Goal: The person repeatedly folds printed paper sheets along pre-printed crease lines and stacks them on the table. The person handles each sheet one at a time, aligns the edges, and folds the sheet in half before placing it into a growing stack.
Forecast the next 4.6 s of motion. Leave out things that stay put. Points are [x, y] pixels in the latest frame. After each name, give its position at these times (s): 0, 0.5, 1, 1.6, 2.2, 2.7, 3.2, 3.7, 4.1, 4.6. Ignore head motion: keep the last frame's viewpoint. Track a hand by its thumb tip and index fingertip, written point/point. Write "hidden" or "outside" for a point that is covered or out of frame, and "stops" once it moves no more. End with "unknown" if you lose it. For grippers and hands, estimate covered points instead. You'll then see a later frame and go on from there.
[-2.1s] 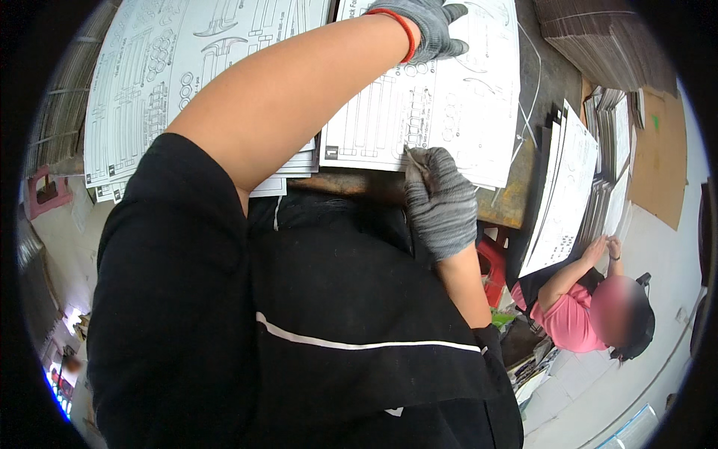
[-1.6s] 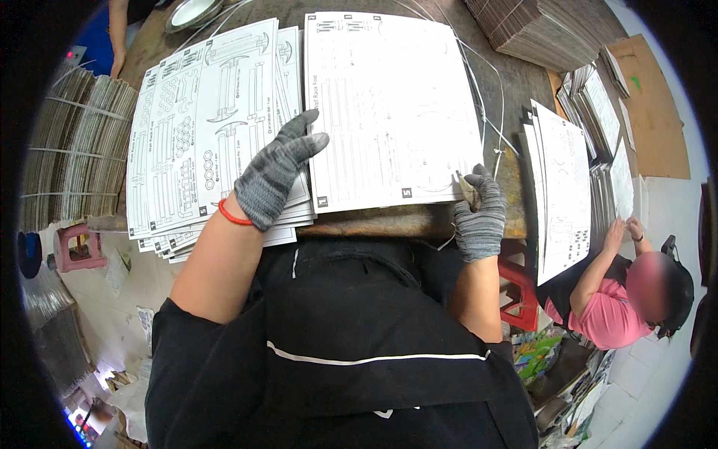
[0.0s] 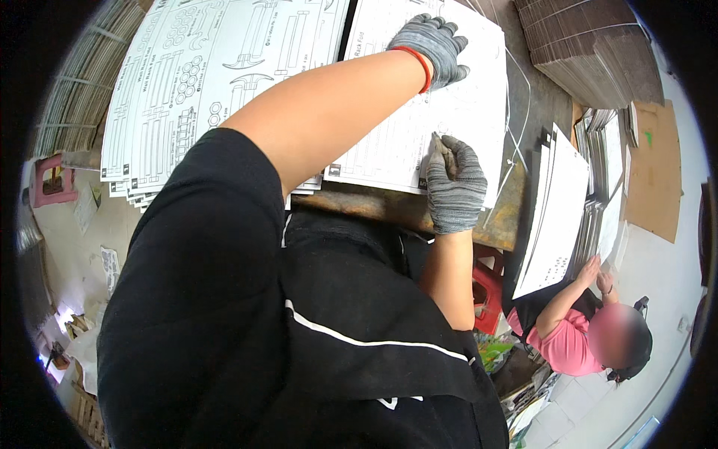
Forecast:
small metal snips: [444, 153] [430, 139] [421, 187] [419, 139] [414, 191] [480, 209] [470, 208] [450, 161] [446, 155] [430, 141]
white printed sheet: [424, 99] [424, 99] [424, 99] [424, 99] [424, 99] [424, 99] [421, 102] [201, 57] [215, 70] [215, 70]
right hand: [435, 153]/[441, 140] [421, 137]/[426, 129] [414, 185]/[418, 175] [407, 139]/[413, 129] [402, 190]/[407, 181] [467, 221]/[482, 199] [460, 220]/[474, 198] [440, 172]/[451, 151] [434, 157]/[443, 144] [419, 141]/[425, 130]

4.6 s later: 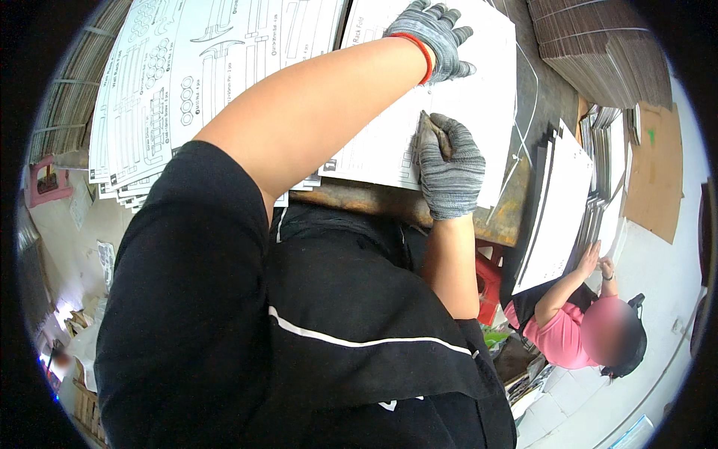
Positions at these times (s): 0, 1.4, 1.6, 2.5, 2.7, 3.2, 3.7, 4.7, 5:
small metal snips: [436, 134] [414, 137] [409, 186] [473, 196] [469, 201] [486, 188] [439, 148] [439, 169] [423, 130]
white printed sheet: [424, 92] [424, 92] [424, 92] [424, 102] [298, 56] [214, 68] stops
right hand: [425, 133]/[432, 122] [402, 139]/[407, 129] [400, 182]/[404, 171] [463, 208]/[477, 186] [459, 213]/[472, 189] [474, 196]/[488, 177] [429, 148]/[438, 132] [424, 166]/[429, 156] [412, 128]/[418, 121]

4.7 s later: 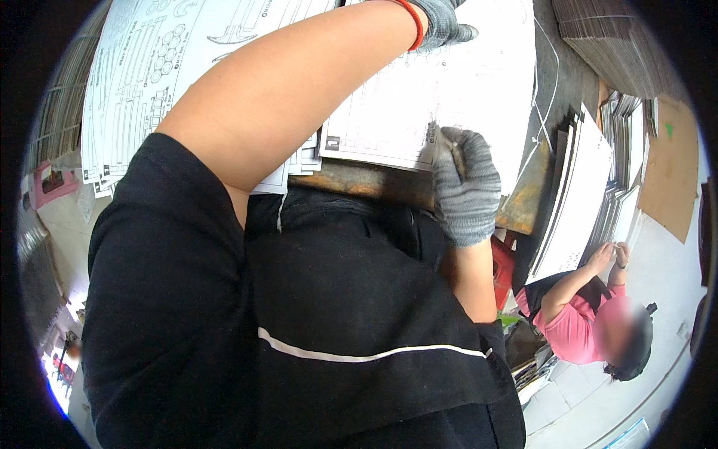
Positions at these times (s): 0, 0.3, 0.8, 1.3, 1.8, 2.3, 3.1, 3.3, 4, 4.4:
small metal snips: [452, 150] [434, 106] [422, 159] [475, 176] [488, 183] [494, 186] [464, 124] [464, 124] [433, 100] [435, 100]
white printed sheet: [432, 67] [432, 67] [432, 67] [432, 67] [443, 49] [395, 18] [183, 47] stops
right hand: [436, 147]/[441, 136] [421, 104]/[429, 97] [411, 154]/[418, 145] [464, 184]/[478, 164] [481, 194]/[494, 175] [487, 196]/[497, 175] [451, 128]/[462, 108] [450, 125]/[458, 111] [424, 98]/[431, 88] [425, 100]/[432, 93]

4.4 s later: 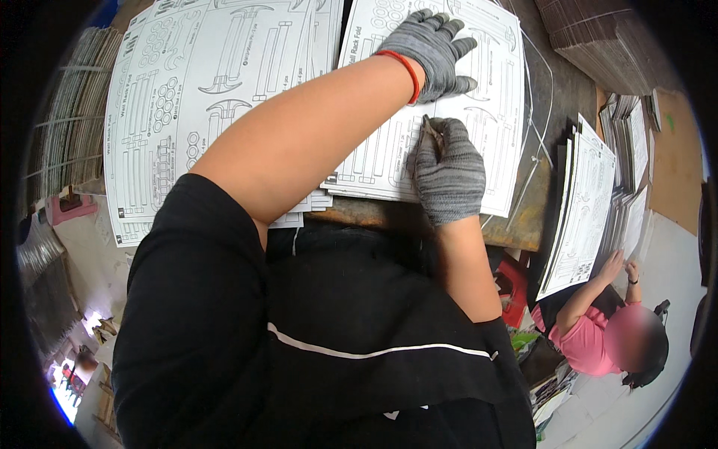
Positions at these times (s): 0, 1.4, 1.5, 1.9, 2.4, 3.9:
small metal snips: [434, 135] [413, 175] [414, 195] [437, 197] [486, 202] [448, 159]
white printed sheet: [432, 99] [432, 99] [432, 99] [432, 99] [442, 83] [191, 80]
right hand: [425, 136]/[431, 128] [407, 173]/[414, 167] [407, 192]/[412, 183] [426, 196]/[436, 181] [477, 207]/[489, 194] [437, 158]/[444, 144]

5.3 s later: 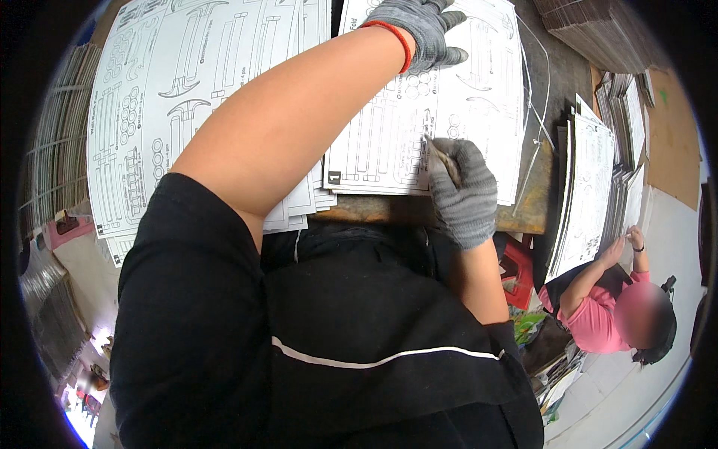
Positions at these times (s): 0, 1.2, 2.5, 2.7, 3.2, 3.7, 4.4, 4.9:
small metal snips: [443, 159] [454, 195] [488, 192] [463, 165] [468, 172] [469, 170] [435, 137] [445, 174]
white printed sheet: [426, 84] [426, 84] [196, 70] [182, 79] stops
left hand: [464, 51]/[456, 11] [446, 66]/[444, 25] [118, 135]/[94, 117] [283, 30]/outside [438, 100]/[447, 53] [448, 93]/[452, 46] [450, 91]/[453, 41] unknown
right hand: [430, 157]/[434, 149] [445, 200]/[453, 185] [480, 199]/[488, 181] [456, 175]/[464, 153] [457, 177]/[467, 157] [456, 172]/[463, 156] [426, 138]/[430, 128] [432, 172]/[434, 161]

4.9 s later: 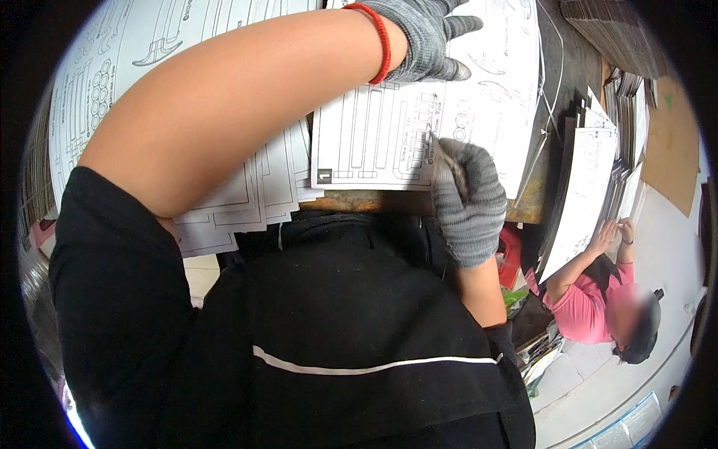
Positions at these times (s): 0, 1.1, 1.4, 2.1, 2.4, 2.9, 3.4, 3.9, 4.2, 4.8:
small metal snips: [450, 164] [430, 183] [502, 180] [497, 195] [501, 177] [454, 144] [448, 116] [436, 179] [445, 137] [419, 181]
white printed sheet: [429, 65] [429, 65] [429, 65] [214, 7] [153, 60] [147, 53] stops
right hand: [435, 161]/[438, 148] [425, 184]/[430, 165] [491, 190]/[504, 166] [485, 202]/[501, 180] [485, 180]/[501, 156] [442, 144]/[451, 125] [437, 113]/[441, 103] [426, 176]/[429, 168] [432, 132]/[437, 121] [412, 181]/[416, 167]

